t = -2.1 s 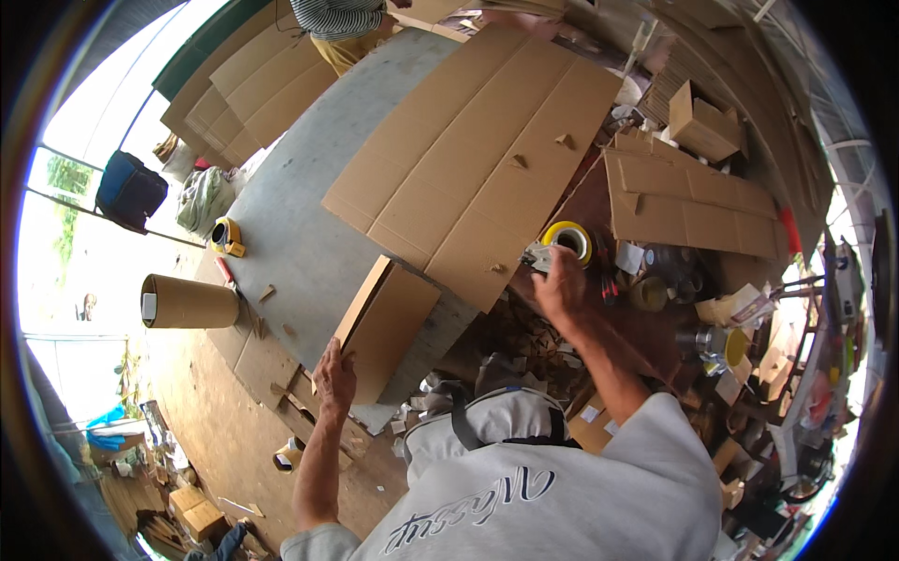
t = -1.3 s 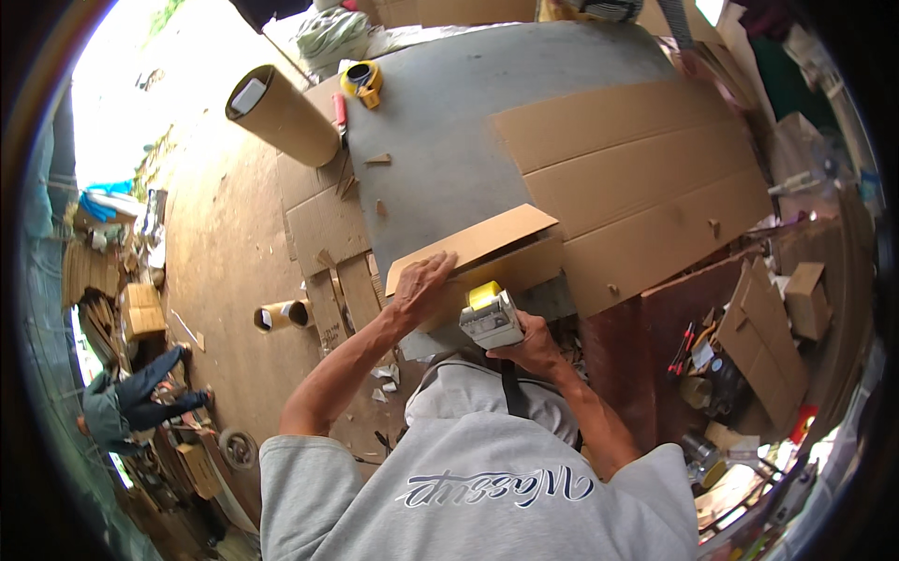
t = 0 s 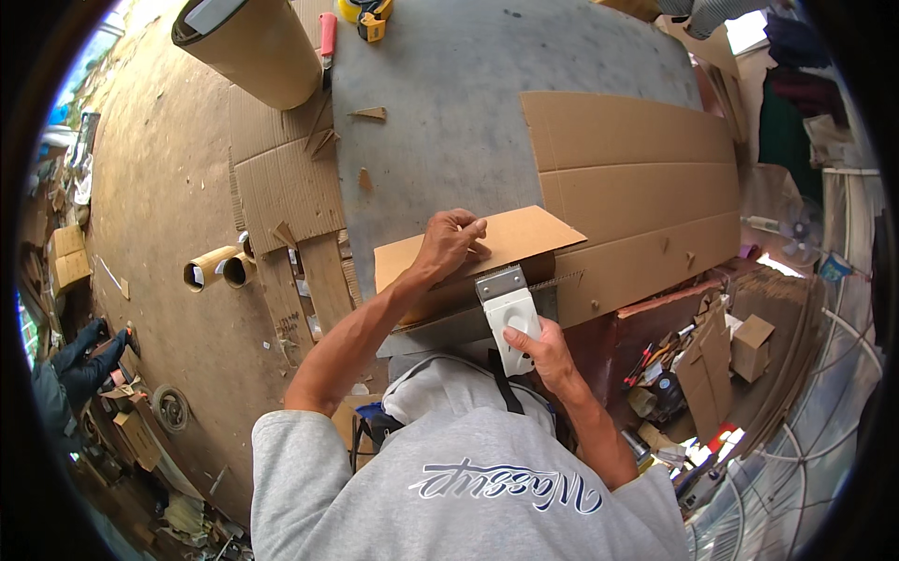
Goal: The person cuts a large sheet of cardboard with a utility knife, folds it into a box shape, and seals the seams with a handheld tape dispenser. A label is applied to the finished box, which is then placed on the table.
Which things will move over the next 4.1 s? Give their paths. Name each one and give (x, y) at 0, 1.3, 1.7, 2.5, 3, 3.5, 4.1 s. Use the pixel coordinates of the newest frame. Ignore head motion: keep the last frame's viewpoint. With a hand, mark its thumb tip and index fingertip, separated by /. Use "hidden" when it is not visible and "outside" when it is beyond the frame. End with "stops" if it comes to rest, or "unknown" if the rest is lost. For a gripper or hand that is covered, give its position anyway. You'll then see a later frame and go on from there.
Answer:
triangular brown cardboard box: (475, 262) (481, 272) (479, 273) (480, 274) (477, 265) (478, 264) (487, 279)
white tape dispenser with yellow roll: (510, 317) (507, 329) (508, 338) (489, 341) (482, 329) (490, 338) (560, 347)
left hand: (484, 218)/(485, 232) (456, 320)/(468, 265) (463, 300)/(464, 268) (462, 298)/(461, 269) (489, 291)/(484, 261) (492, 290)/(488, 263) (534, 289)/(526, 257)
right hand: (504, 331)/(503, 327) (511, 324)/(496, 334) (513, 335)/(500, 344) (493, 337)/(496, 353) (488, 325)/(484, 320) (486, 324)/(494, 331) (560, 368)/(559, 349)

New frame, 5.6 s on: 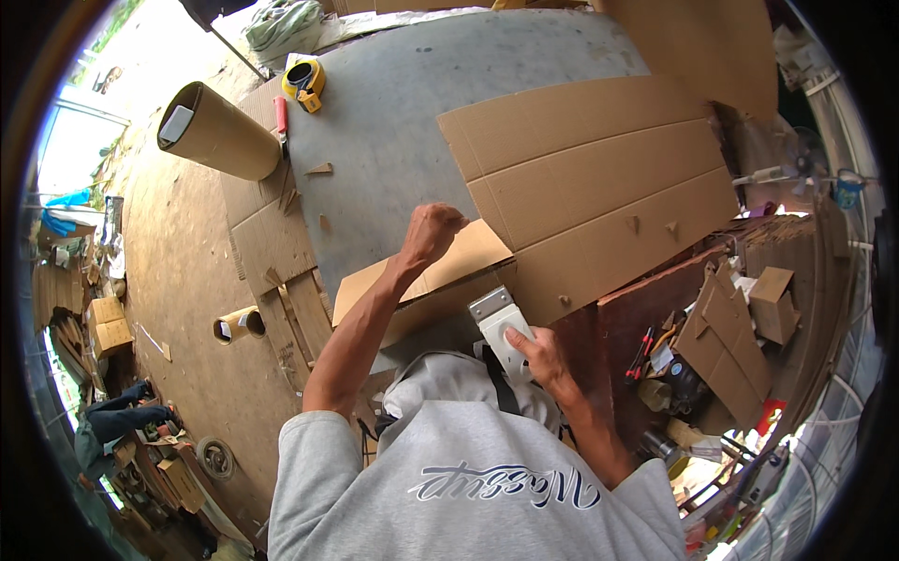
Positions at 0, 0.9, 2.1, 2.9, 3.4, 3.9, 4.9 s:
white tape dispenser with yellow roll: (503, 331) (495, 321) (503, 329) (496, 373) (440, 379) (406, 358) (404, 379)
left hand: (462, 221)/(460, 219) (463, 275)/(476, 244) (465, 304)/(490, 283) (464, 343)/(468, 342) (422, 332)/(422, 334) (370, 250)/(363, 252) (389, 321)/(394, 277)
right hand: (508, 329)/(507, 342) (496, 318)/(502, 337) (496, 310)/(509, 325) (500, 386)/(502, 372) (440, 388)/(449, 383) (406, 355)/(409, 365) (401, 380)/(415, 396)

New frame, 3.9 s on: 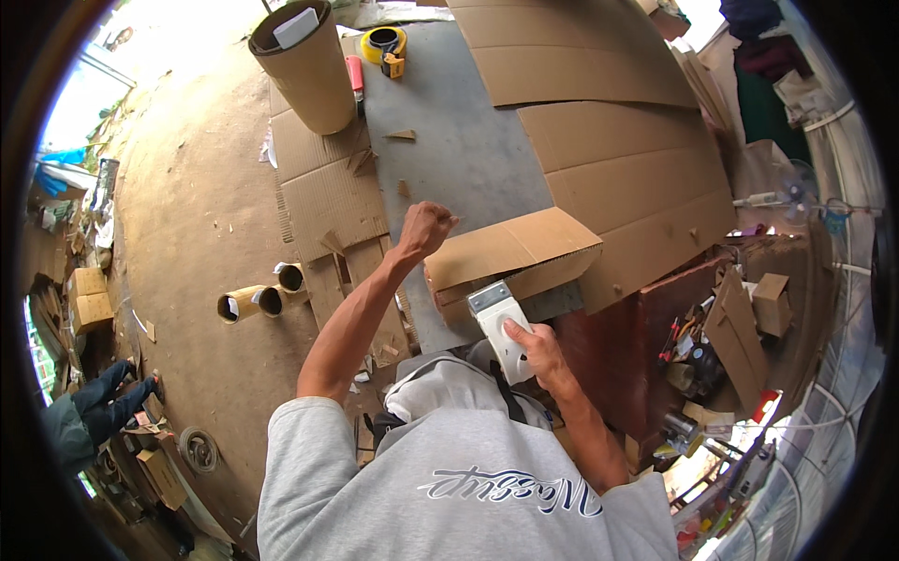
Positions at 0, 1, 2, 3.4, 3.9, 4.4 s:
white tape dispenser with yellow roll: (501, 328) (502, 349) (485, 351) (512, 410) (410, 371) (413, 357)
left hand: (453, 221)/(443, 224) (466, 296)/(473, 252) (471, 309)/(487, 260) (507, 375)/(508, 358) (420, 312)/(419, 317) (449, 263)/(450, 264)
right hand: (508, 324)/(500, 337) (508, 347)/(506, 368) (482, 337)/(486, 349) (501, 429)/(514, 415) (411, 381)/(421, 382) (400, 359)/(417, 370)

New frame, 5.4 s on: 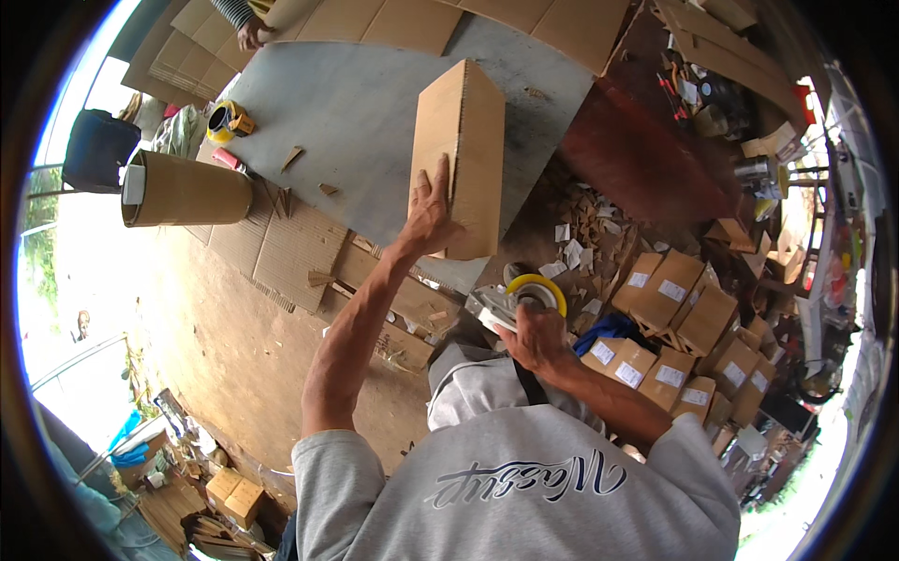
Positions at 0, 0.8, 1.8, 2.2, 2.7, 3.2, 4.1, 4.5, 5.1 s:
white tape dispenser with yellow roll: (514, 306) (540, 209) (577, 210) (539, 260) (481, 309) (445, 309) (455, 296) (535, 295) (528, 219)
left hand: (461, 229)/(442, 157) (466, 231)/(439, 159) (396, 199)/(380, 194) (435, 250)/(408, 242) (443, 282)/(452, 285) (385, 222)/(387, 223) (461, 242)/(433, 173) (441, 240)/(427, 168) (447, 241)/(428, 167)
right hand: (495, 327)/(519, 323) (525, 213)/(539, 210) (597, 194)/(580, 194) (549, 270)/(546, 257) (484, 317)/(504, 303) (435, 319)/(465, 315) (435, 309)/(461, 305) (516, 316)/(539, 311) (518, 225)/(536, 225)

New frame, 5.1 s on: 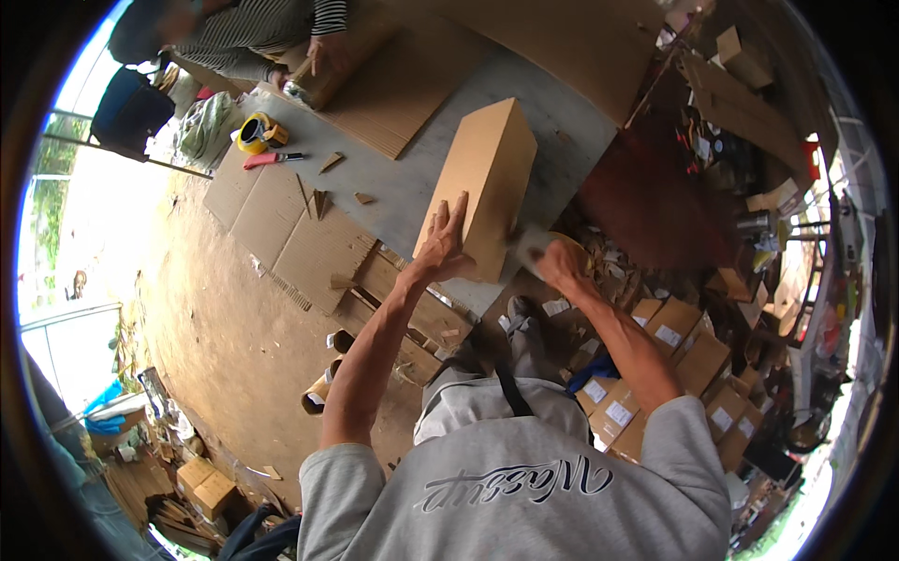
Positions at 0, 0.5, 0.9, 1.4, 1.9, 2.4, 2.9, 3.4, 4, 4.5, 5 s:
white tape dispenser with yellow roll: (545, 252) (568, 287) (554, 302) (518, 319) (459, 317) (460, 310) (491, 312) (529, 242) (534, 234) (538, 217) (593, 268)
left hand: (470, 263)/(462, 192) (422, 226)/(420, 228) (445, 241)/(422, 235) (486, 302)/(496, 306) (404, 248)/(405, 252) (422, 206)/(414, 198) (461, 253)/(463, 189) (455, 258)/(456, 191) (464, 246)/(451, 188) (468, 237)/(448, 185) (416, 223)/(413, 233)
right hand: (535, 257)/(552, 259) (572, 284)/(582, 298) (560, 319)/(562, 307) (524, 337)/(539, 322) (455, 323)/(478, 319) (451, 321)/(477, 320) (468, 330)/(492, 327) (513, 263)/(534, 251) (523, 235)/(531, 235) (521, 228)/(525, 227) (592, 263)/(600, 272)

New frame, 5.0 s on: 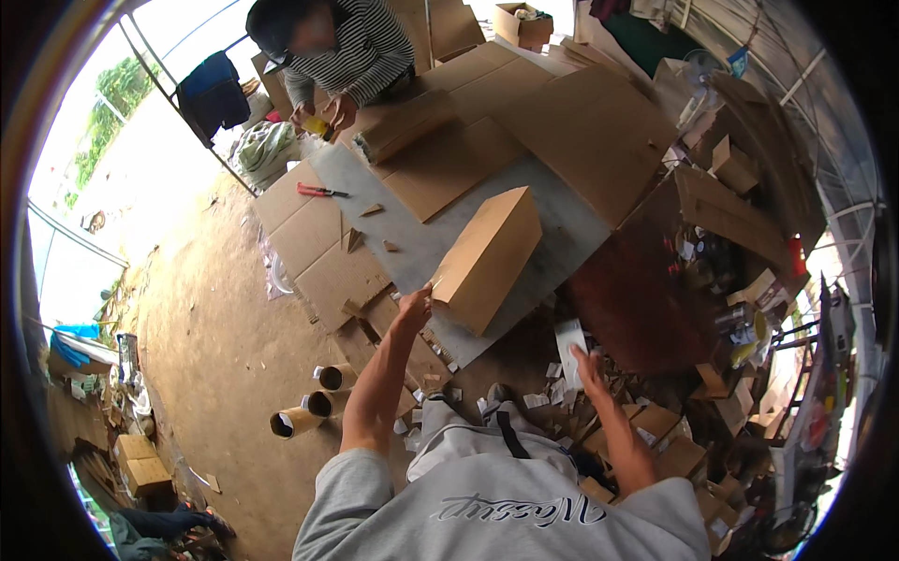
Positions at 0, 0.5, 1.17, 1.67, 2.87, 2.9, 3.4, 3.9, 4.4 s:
triangular brown cardboard box: (487, 258) (489, 256) (490, 257) (490, 257) (491, 249) (490, 248) (517, 266) (515, 269) (485, 243)
white tape dispenser with yellow roll: (572, 351) (562, 356) (512, 347) (484, 326) (482, 329) (481, 329) (501, 346) (530, 383) (503, 346)
left hand: (426, 282)/(421, 291) (435, 267)/(425, 254) (490, 315)/(497, 324) (447, 278)/(449, 284) (448, 275)/(441, 255) (453, 281)/(446, 257) (478, 301)/(474, 278) (459, 291)/(457, 278) (417, 245)/(423, 260)
right hand: (571, 343)/(578, 356) (567, 358)/(562, 362) (522, 355)/(520, 348) (488, 322)/(488, 335) (485, 325)/(489, 333) (485, 327)/(487, 333) (508, 347)/(510, 350) (537, 380)/(537, 387) (508, 344)/(507, 351)

